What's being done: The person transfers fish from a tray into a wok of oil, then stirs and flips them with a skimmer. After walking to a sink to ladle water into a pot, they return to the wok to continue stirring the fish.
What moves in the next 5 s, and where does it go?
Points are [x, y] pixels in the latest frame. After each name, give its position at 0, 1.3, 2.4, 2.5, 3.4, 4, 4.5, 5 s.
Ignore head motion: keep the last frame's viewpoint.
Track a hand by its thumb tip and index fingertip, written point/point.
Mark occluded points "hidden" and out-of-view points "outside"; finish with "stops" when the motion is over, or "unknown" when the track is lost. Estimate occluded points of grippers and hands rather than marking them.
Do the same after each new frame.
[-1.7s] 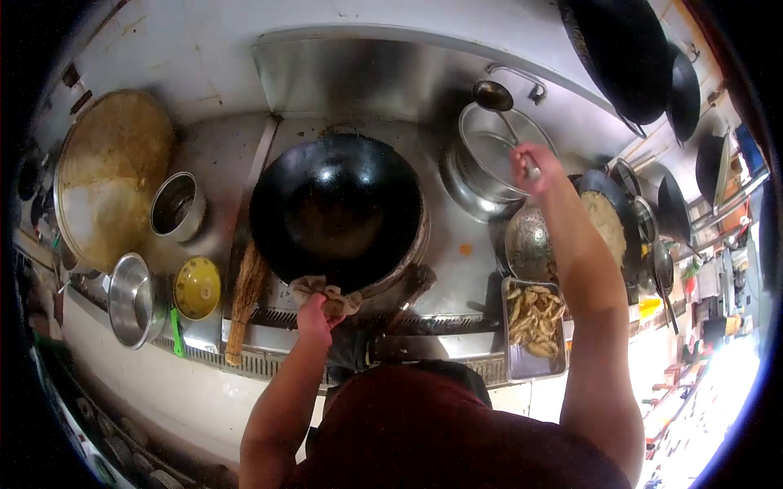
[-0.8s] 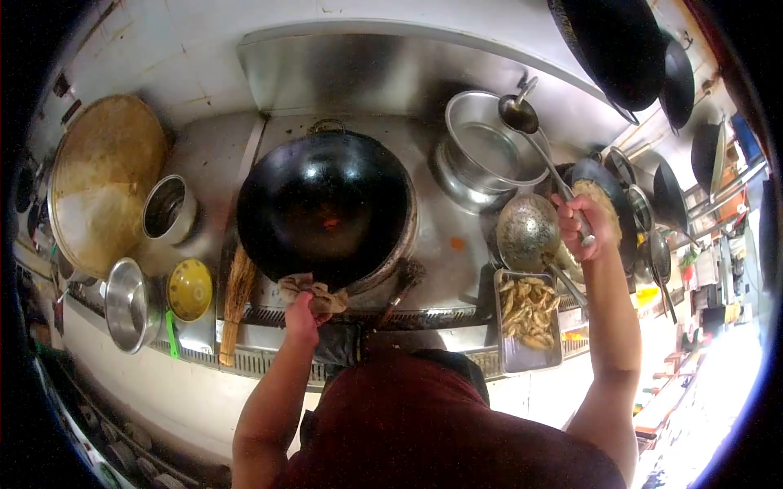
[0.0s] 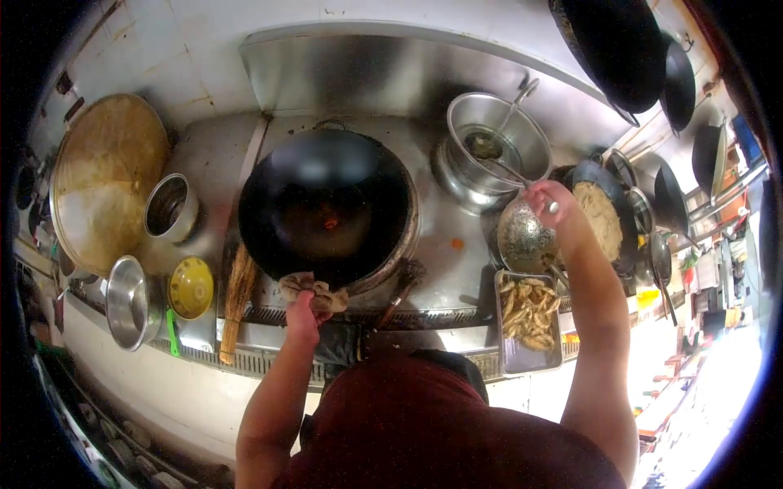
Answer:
long steel ladle: [508, 167] [394, 221] [502, 167] [507, 160] [329, 245] [454, 170] [514, 172] [514, 169]
left hand: [309, 291]/[316, 290] [312, 291]/[320, 290] [310, 292]/[313, 293] [310, 292]/[315, 292] [314, 291]/[320, 290] [337, 314]/[340, 316] [387, 316]/[383, 317] [403, 340]/[397, 342]
right hand: [531, 190]/[529, 192] [505, 312]/[494, 279] [540, 181]/[529, 183] [548, 182]/[535, 185] [394, 284]/[393, 280] [502, 271]/[507, 235] [536, 248]/[541, 223] [536, 241]/[538, 219]

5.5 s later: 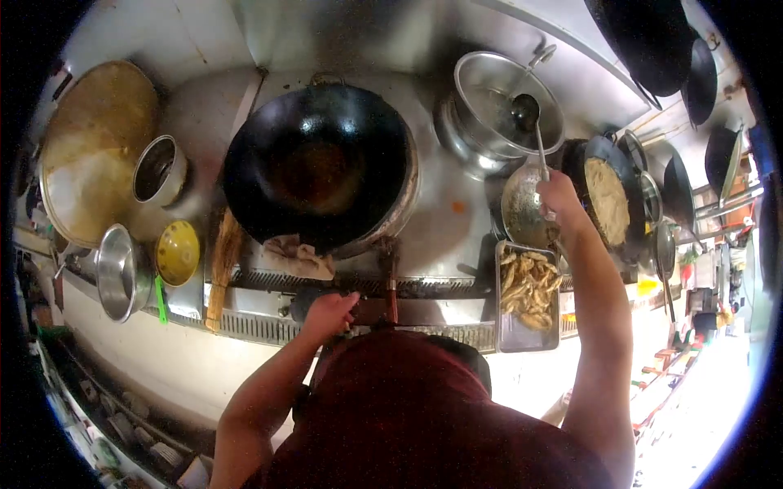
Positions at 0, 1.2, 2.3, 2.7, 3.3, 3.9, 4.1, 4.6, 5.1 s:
long steel ladle: [538, 141] [385, 203] [437, 252] [432, 254] [435, 278] stops
left hand: [357, 300]/[348, 315] [295, 249]/[298, 249] [279, 355]/[281, 355] [299, 394]/[298, 394] [403, 437]/[392, 435] [438, 475]/[431, 476] [433, 457]/[425, 459] [518, 394]/[511, 389] [498, 418]/[490, 419]
right hand: [540, 186]/[536, 176] [447, 270]/[431, 259] [431, 336]/[438, 315] [428, 341]/[437, 310] [466, 403]/[473, 392] [519, 433]/[517, 420] [538, 411]/[536, 400] [586, 356]/[585, 353] [575, 362]/[574, 360]

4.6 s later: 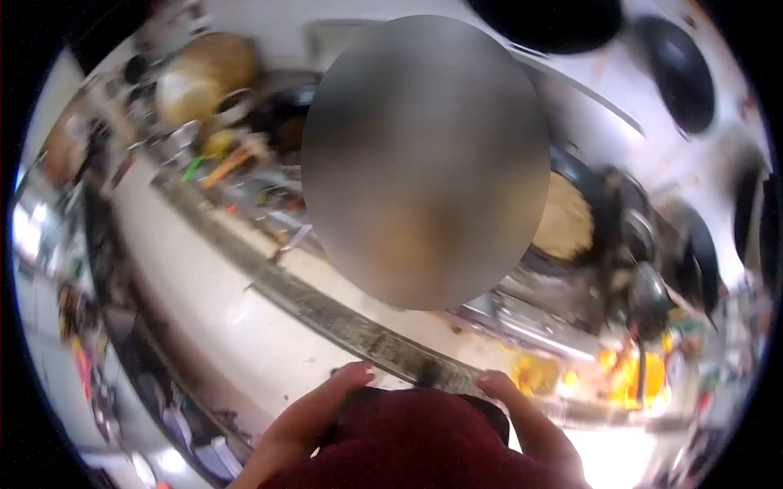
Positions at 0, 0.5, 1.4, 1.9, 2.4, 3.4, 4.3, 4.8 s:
left hand: [369, 377]/[369, 371] [336, 390]/[331, 388] [231, 390]/[233, 393] [180, 373]/[183, 377] [121, 289]/[122, 293] [96, 208]/[97, 209] [100, 186]/[100, 188] [108, 156]/[109, 158]
right hand: [477, 386]/[480, 384] [466, 394]/[468, 395] [297, 331]/[306, 331] [184, 240]/[185, 240] [160, 224]/[162, 223] [130, 176]/[130, 175] [131, 154]/[132, 154] [128, 137]/[129, 137]

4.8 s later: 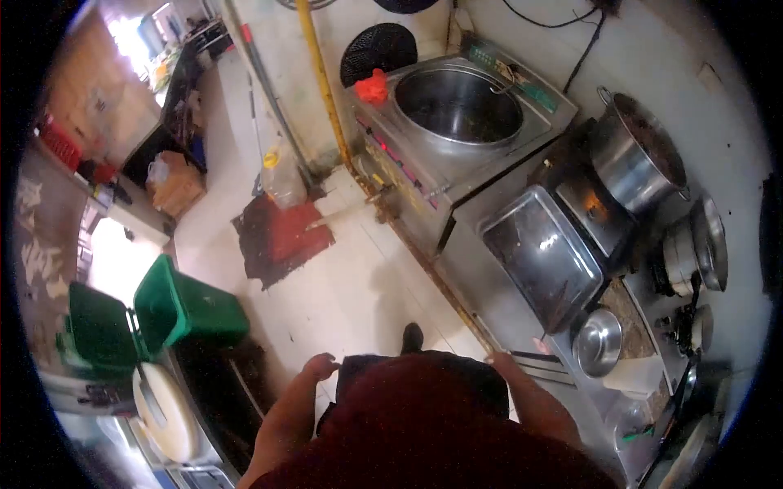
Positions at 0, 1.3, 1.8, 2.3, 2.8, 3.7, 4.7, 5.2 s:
left hand: [337, 368]/[334, 363] [349, 219]/[348, 219] [353, 210]/[350, 214] [357, 217]/[354, 219] [370, 221]/[366, 222] [499, 381]/[496, 370] outside outside
right hand: [486, 364]/[486, 360] [441, 290]/[444, 287] [443, 302]/[447, 308] [437, 309]/[441, 311] [423, 343]/[422, 345] [414, 455]/[408, 455] outside outside

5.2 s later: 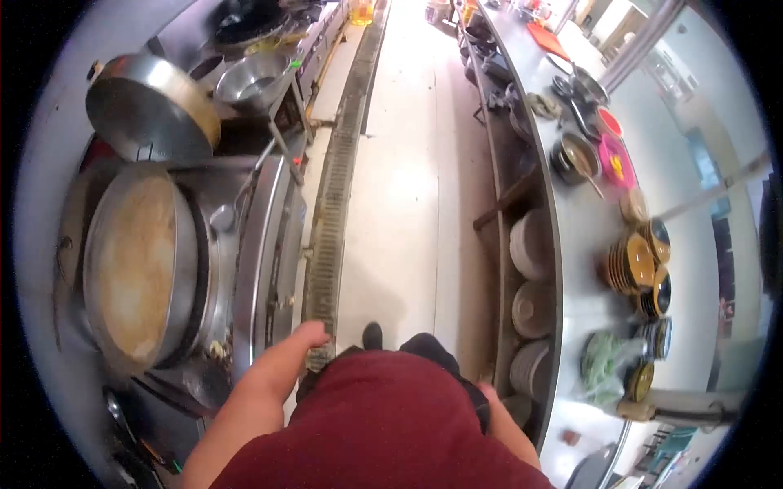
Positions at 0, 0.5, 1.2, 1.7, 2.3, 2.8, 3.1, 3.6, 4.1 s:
left hand: [327, 338]/[321, 335] [371, 180]/[360, 189] [373, 65]/[373, 66] [371, 20]/[371, 23] outside [366, 1]/[366, 3] [366, 3]/[366, 5] [373, 2]/[373, 4] outside
right hand: [469, 385]/[473, 385] [493, 194]/[495, 199] [479, 100]/[482, 105] [437, 10]/[438, 12] [440, 14]/[441, 16] outside outside outside outside

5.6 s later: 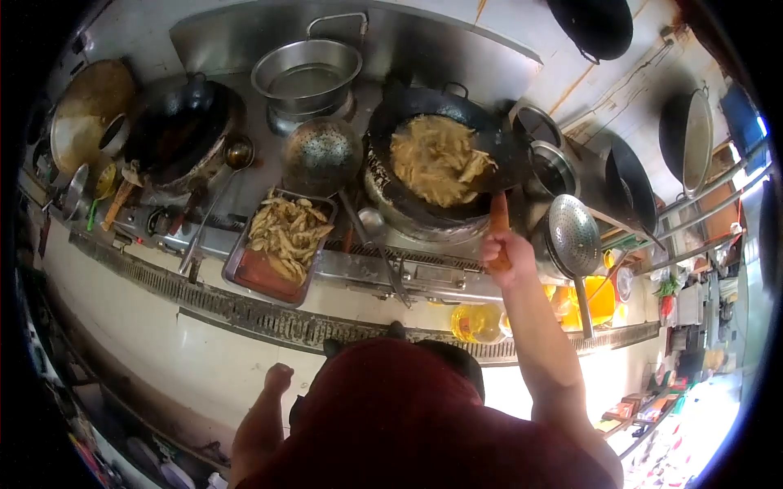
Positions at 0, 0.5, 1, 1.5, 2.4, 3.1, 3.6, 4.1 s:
wooden-handled mesh skimmer: [499, 174] [491, 136] [478, 157] [475, 148] [449, 149] [492, 177] [469, 183] [500, 168]
right hand: [496, 232]/[496, 231] [498, 219]/[500, 216] [489, 236]/[491, 231] [485, 227]/[487, 222] [492, 248]/[490, 237] [475, 239]/[476, 236] [476, 238]/[476, 236] [501, 238]/[503, 234]

